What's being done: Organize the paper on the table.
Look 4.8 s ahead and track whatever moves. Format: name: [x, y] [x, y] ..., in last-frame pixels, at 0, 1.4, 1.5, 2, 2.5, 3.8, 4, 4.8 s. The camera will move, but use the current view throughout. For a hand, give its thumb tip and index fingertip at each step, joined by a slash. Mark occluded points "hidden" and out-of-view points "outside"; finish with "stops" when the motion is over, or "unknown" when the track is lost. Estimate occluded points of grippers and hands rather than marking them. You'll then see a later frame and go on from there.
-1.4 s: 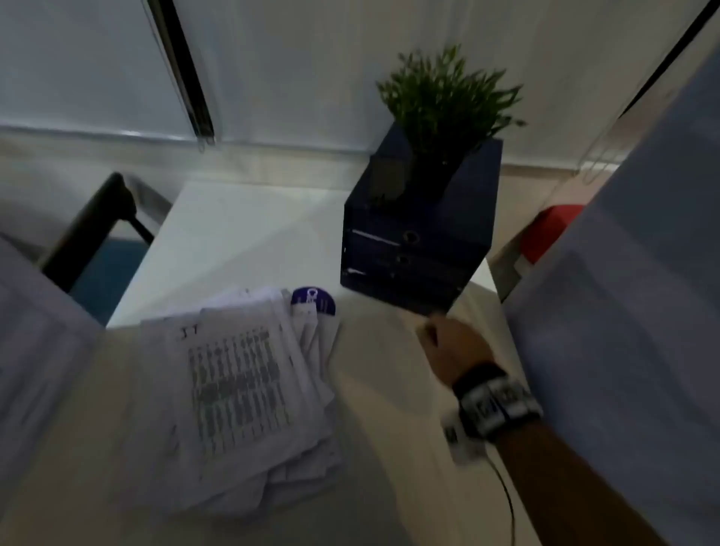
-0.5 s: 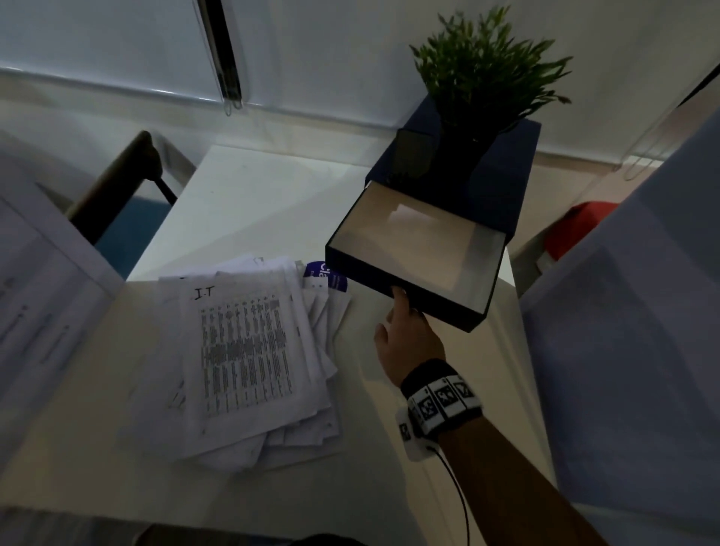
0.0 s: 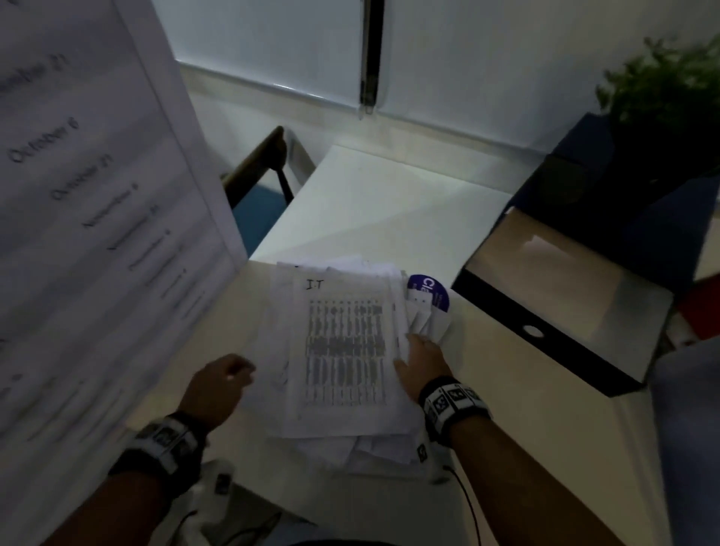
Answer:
stack of printed white papers: hidden [339, 363] [341, 363] [330, 277] [285, 270] [230, 283] [230, 284] [333, 312]

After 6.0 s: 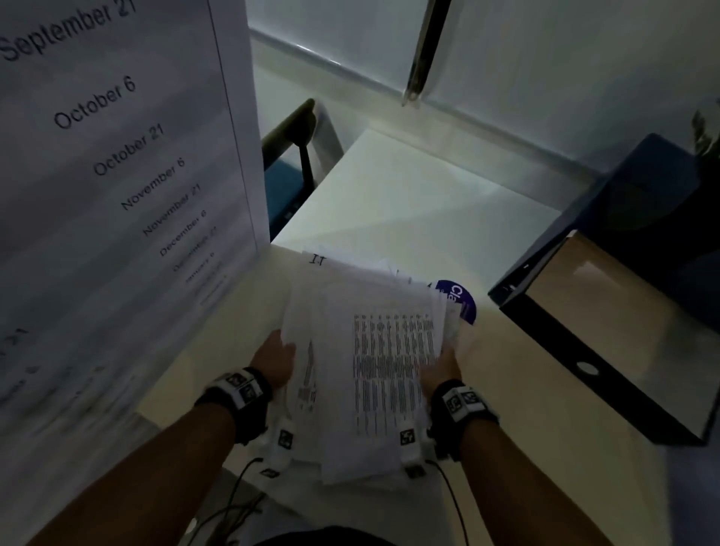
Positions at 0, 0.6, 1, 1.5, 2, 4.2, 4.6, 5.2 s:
stack of printed white papers: [369, 369] [361, 365] [371, 298] [373, 293] [386, 300] [282, 225] [270, 225] [339, 349]
left hand: [294, 340]/[293, 334] [315, 338]/[294, 325] [308, 300]/[298, 272] [321, 286]/[309, 273] [328, 269]/[309, 238] [242, 248]/[224, 267] [228, 247]/[218, 245] [288, 333]/[276, 331]
right hand: [426, 370]/[436, 339] [403, 361]/[423, 330] [416, 316]/[431, 287] [415, 306]/[429, 285] [435, 297]/[458, 266] [405, 367]/[422, 378] [425, 335]/[465, 322] [492, 265]/[487, 256]

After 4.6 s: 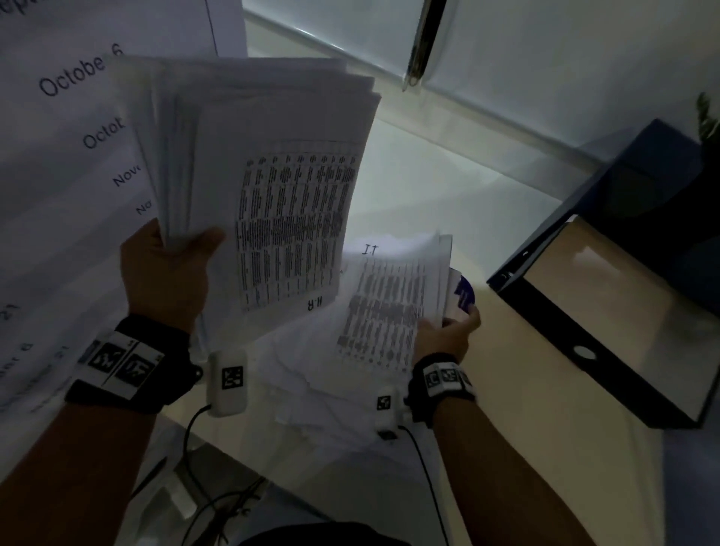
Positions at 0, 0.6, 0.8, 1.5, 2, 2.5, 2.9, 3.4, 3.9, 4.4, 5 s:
stack of printed white papers: [264, 205] [335, 333] [358, 331] [333, 337] [286, 319] [300, 324] [335, 336] [336, 342] [349, 305] [371, 291] [379, 275]
left hand: [222, 227]/[212, 224] [285, 318]/[272, 316] [301, 330]/[286, 325] [299, 334]/[295, 323] [254, 316]/[238, 287] [264, 323]/[257, 304] [301, 336]/[299, 320] [281, 292]/[273, 313] [307, 298]/[290, 277] [279, 241]/[297, 261] [321, 304]/[310, 259]
right hand: [422, 322]/[462, 309] [489, 248]/[484, 239] [492, 212]/[489, 206] [377, 338]/[396, 315] [374, 337]/[422, 328] [417, 314]/[414, 309] [486, 221]/[502, 203] [375, 328]/[396, 310] [385, 312]/[406, 289] [416, 303]/[425, 288] [417, 296]/[423, 278]

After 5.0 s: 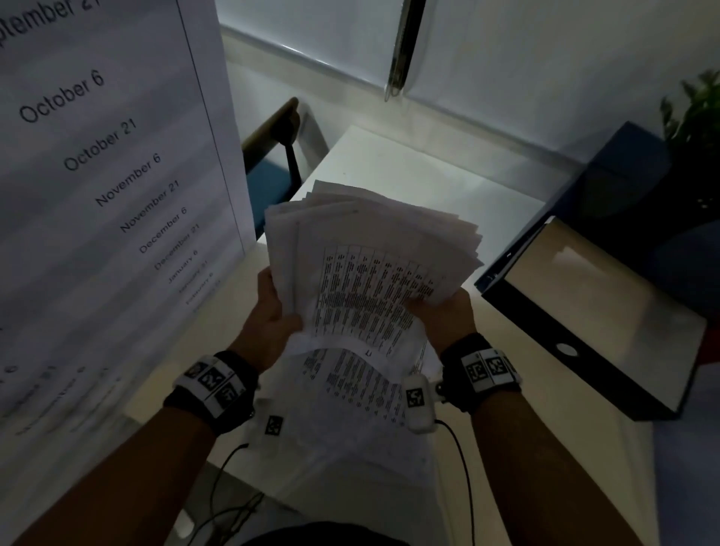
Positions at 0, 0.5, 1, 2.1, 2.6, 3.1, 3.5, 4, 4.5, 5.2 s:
stack of printed white papers: [366, 281] [366, 294] [369, 288] [256, 251] [260, 268] [327, 350] [345, 323] [327, 343] [346, 263] [357, 293]
left hand: [309, 312]/[296, 268] [329, 314]/[316, 270] [321, 305]/[325, 289] [225, 271]/[213, 260] [229, 282]/[222, 272] [295, 341]/[273, 346] [250, 316]/[269, 337] [300, 332]/[280, 320] [279, 275]/[248, 242] [315, 294]/[287, 258]
right hand: [404, 301]/[409, 283] [398, 305]/[419, 268] [394, 318]/[417, 298] [368, 363]/[426, 343] [375, 361]/[403, 354] [458, 254]/[476, 255] [384, 300]/[403, 283] [359, 345]/[385, 323] [396, 292]/[409, 273] [392, 300]/[417, 258]

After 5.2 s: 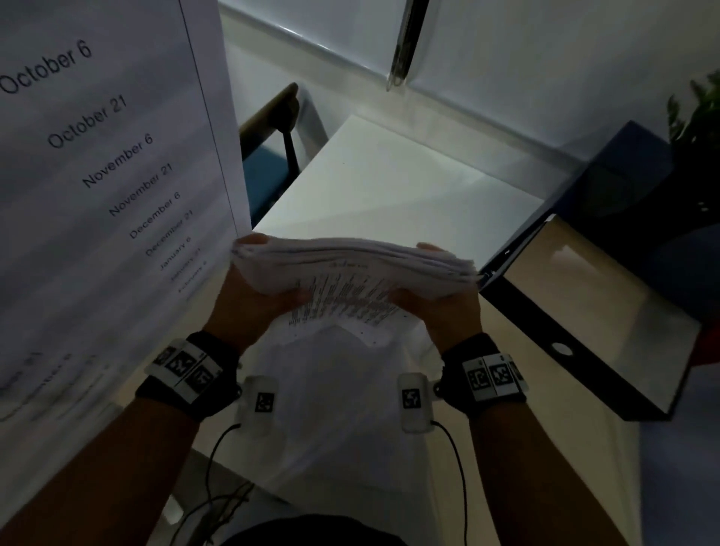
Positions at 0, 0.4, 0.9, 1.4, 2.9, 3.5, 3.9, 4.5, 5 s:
stack of printed white papers: [353, 287] [349, 278] [269, 219] [259, 226] [324, 351] [353, 282] [368, 286] [365, 283] [359, 279]
left hand: [310, 287]/[283, 249] [308, 292]/[296, 266] [229, 240]/[219, 235] [219, 247]/[206, 229] [281, 321]/[255, 323] [297, 286]/[284, 261] [255, 252]/[280, 242] [271, 236]/[266, 228] [285, 221]/[280, 225]
right hand: [389, 295]/[416, 253] [386, 292]/[401, 272] [372, 356]/[426, 349] [380, 358]/[402, 368] [376, 341]/[396, 312] [406, 292]/[419, 277] [418, 293]/[440, 271] [457, 266]/[459, 258] [441, 261]/[451, 249]

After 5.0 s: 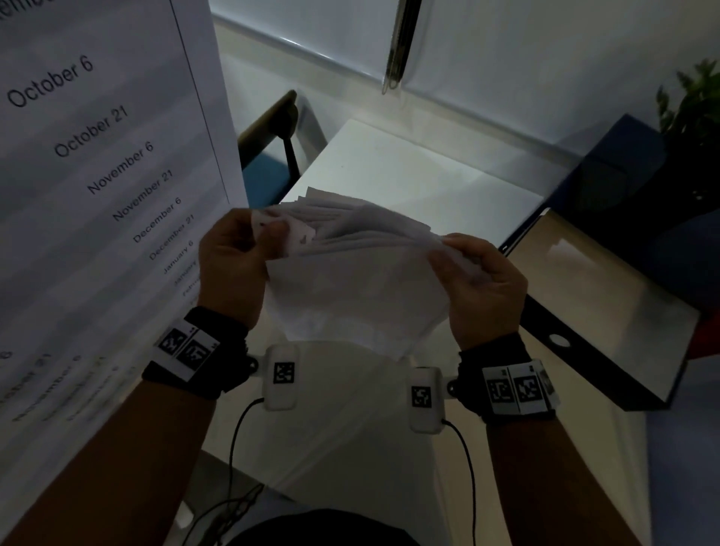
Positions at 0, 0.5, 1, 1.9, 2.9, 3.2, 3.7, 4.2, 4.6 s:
stack of printed white papers: [354, 276] [363, 278] [365, 273] [374, 277] [372, 279] [370, 287] [370, 283] [373, 283] [379, 288]
left hand: [281, 221]/[276, 225] [276, 231]/[269, 230] [303, 241]/[279, 205] [311, 188]/[313, 193] [333, 232]/[294, 183] [338, 262]/[317, 229] [328, 233]/[321, 220] [324, 263]/[313, 241] [299, 218]/[292, 210]
right hand: [434, 256]/[443, 244] [462, 251]/[457, 246] [466, 252]/[466, 242] [454, 238]/[450, 239] [468, 232]/[461, 230] [472, 236]/[471, 231] [423, 269]/[440, 257] [429, 279]/[443, 267] [467, 245]/[466, 244]

